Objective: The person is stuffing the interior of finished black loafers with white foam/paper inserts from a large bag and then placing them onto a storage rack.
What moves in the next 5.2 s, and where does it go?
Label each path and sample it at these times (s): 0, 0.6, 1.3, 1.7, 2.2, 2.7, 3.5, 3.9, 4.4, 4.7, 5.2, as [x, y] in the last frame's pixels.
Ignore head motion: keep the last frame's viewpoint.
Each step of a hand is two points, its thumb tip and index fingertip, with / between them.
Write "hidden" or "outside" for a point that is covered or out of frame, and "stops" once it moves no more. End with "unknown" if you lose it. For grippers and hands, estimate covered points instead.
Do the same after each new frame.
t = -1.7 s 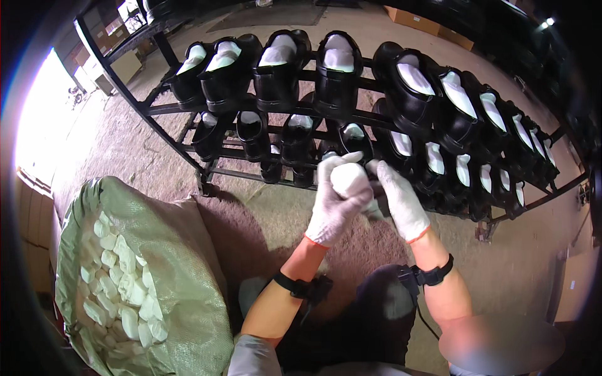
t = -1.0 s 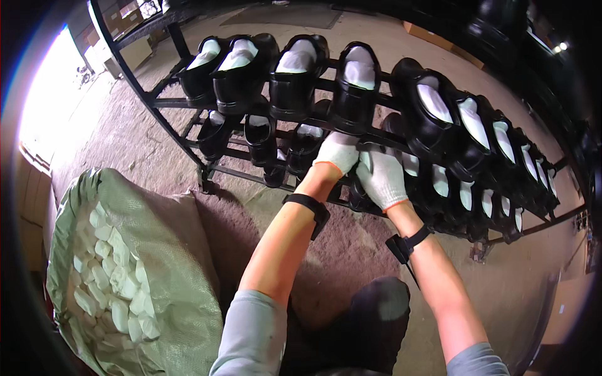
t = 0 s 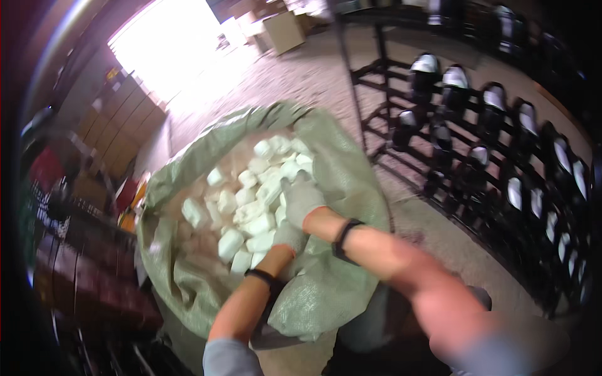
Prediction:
white foam insert: hidden [452, 184] [477, 159] [485, 151] [476, 150] [484, 168] stops
white foam insert: hidden [433, 201] [475, 187] [470, 176] [453, 174] [460, 155] [446, 129] [445, 136] [446, 145] [447, 142] [448, 138]
left hand: [314, 231]/[311, 219] [424, 211]/[429, 177] [482, 174]/[480, 165] [480, 168]/[477, 173] [460, 168]/[457, 169] [447, 146]/[457, 156] [434, 133]/[436, 123] [437, 130]/[440, 128] [449, 127]/[445, 127] [457, 149]/[455, 147] [291, 188]/[286, 172]
right hand: [302, 197]/[300, 182] [453, 185]/[445, 170] [482, 144]/[485, 155] [483, 156]/[483, 151] [473, 160]/[476, 158] [462, 154]/[473, 137] [456, 137]/[459, 137] [445, 138]/[442, 128] [454, 140]/[453, 135] [450, 142]/[450, 141] [369, 168]/[358, 154]

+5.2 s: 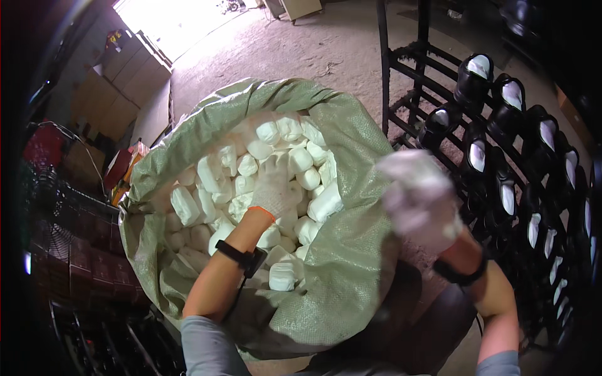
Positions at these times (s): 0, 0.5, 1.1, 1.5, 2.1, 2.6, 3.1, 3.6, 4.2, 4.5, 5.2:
white foam insert: hidden [366, 163] [466, 145] [434, 110] hidden hidden [444, 105] [443, 116] stops
white foam insert: hidden [277, 156] [420, 143] [426, 143] [416, 110] [423, 111] [404, 118] [441, 190] [461, 183] hidden hidden
left hand: [283, 184]/[277, 164] [305, 161]/[300, 135] [445, 146]/[441, 133] [431, 146]/[424, 134] [421, 89]/[427, 100] [432, 93]/[432, 100] [420, 105]/[418, 109] [457, 185]/[454, 187] [437, 189]/[449, 170] [440, 174]/[443, 171] [435, 193]/[436, 191]
right hand: [393, 187]/[380, 165] [377, 164]/[372, 139] [472, 152]/[471, 136] [438, 107]/[430, 102] [433, 112]/[438, 103] [432, 109]/[436, 111] [432, 110]/[435, 111] [451, 191]/[453, 179] [472, 182]/[477, 186] [446, 169]/[447, 169] [447, 178]/[449, 174]

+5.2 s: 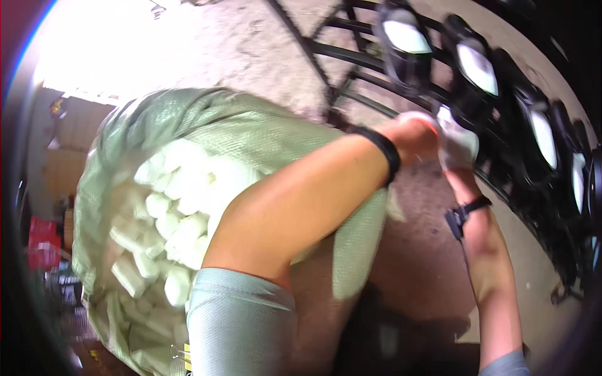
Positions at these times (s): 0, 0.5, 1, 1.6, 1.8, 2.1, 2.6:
white foam insert: hidden hidden [197, 217] [514, 216] [519, 214] [507, 194] [482, 135]
white foam insert: hidden hidden hidden [439, 233] [453, 236] [449, 228] hidden
left hand: [422, 151]/[423, 145] [213, 249]/[198, 221] [226, 268]/[222, 236] [460, 230]/[474, 210] [473, 228]/[489, 208] [475, 208]/[487, 198] [473, 183]/[478, 141]
right hand: [435, 120]/[437, 113] [411, 153]/[411, 135] [246, 241]/[216, 208] [515, 221]/[527, 199] [512, 219]/[524, 196] [502, 202]/[511, 183] [487, 132]/[486, 123]

